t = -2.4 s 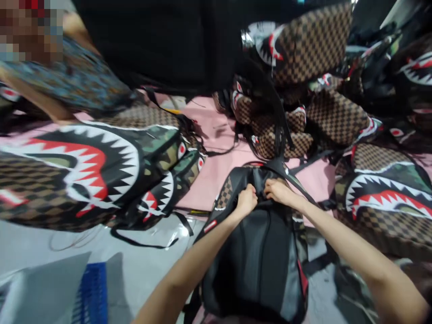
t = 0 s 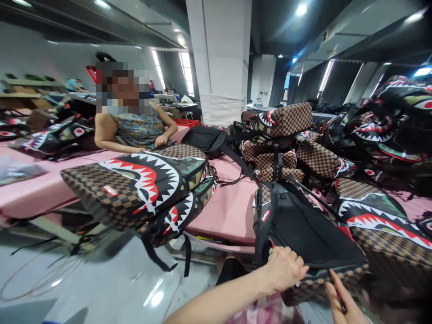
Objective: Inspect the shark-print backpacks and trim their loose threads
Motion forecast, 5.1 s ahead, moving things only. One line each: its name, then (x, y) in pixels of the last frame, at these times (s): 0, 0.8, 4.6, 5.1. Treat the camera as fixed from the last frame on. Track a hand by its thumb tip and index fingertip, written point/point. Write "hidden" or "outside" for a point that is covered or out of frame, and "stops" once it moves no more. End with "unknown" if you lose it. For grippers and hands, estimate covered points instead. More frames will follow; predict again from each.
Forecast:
checkered camo shark backpack: (307, 236) (299, 230) (261, 245) (263, 247)
small black thread snips: (337, 290) (291, 285) hidden hidden
left hand: (309, 268)/(300, 266) (279, 274)/(282, 252) (206, 275)/(210, 275) unknown
right hand: (329, 288)/(333, 271) (289, 279)/(288, 280) unknown

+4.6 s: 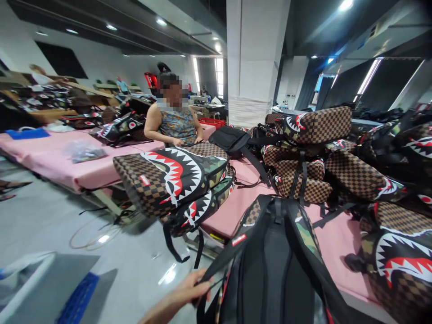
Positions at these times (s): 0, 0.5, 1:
checkered camo shark backpack: (273, 265) (276, 270) (280, 277)

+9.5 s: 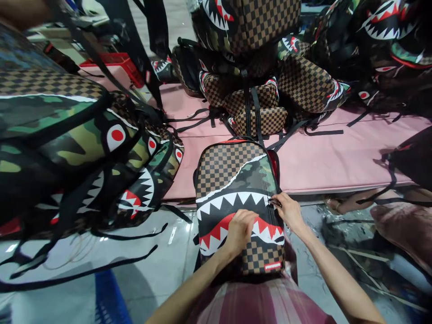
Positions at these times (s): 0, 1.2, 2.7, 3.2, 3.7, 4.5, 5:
checkered camo shark backpack: (239, 207) (243, 204) (290, 244) stops
black backpack with white scribble print: outside outside hidden hidden (108, 79) (242, 191) (236, 194)
small black thread snips: (273, 203) (266, 164) (295, 166) (298, 164) (307, 168) (307, 172) (307, 172)
left hand: (253, 221)/(260, 219) (259, 163)/(259, 166) unknown
right hand: (277, 203)/(271, 199) (267, 165)/(265, 165) (298, 171)/(298, 166) (299, 171)/(301, 165) (313, 166)/(316, 161) unknown

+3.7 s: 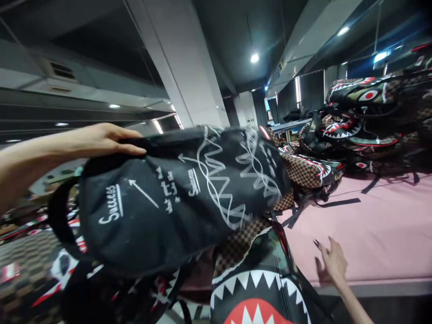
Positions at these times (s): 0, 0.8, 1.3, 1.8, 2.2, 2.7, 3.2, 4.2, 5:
black backpack with white scribble print: (182, 193) (239, 265) (236, 269) (237, 273) (241, 276) (243, 275) (242, 274) (243, 277) (250, 294)
left hand: (146, 155)/(150, 147) outside outside outside outside outside outside outside outside

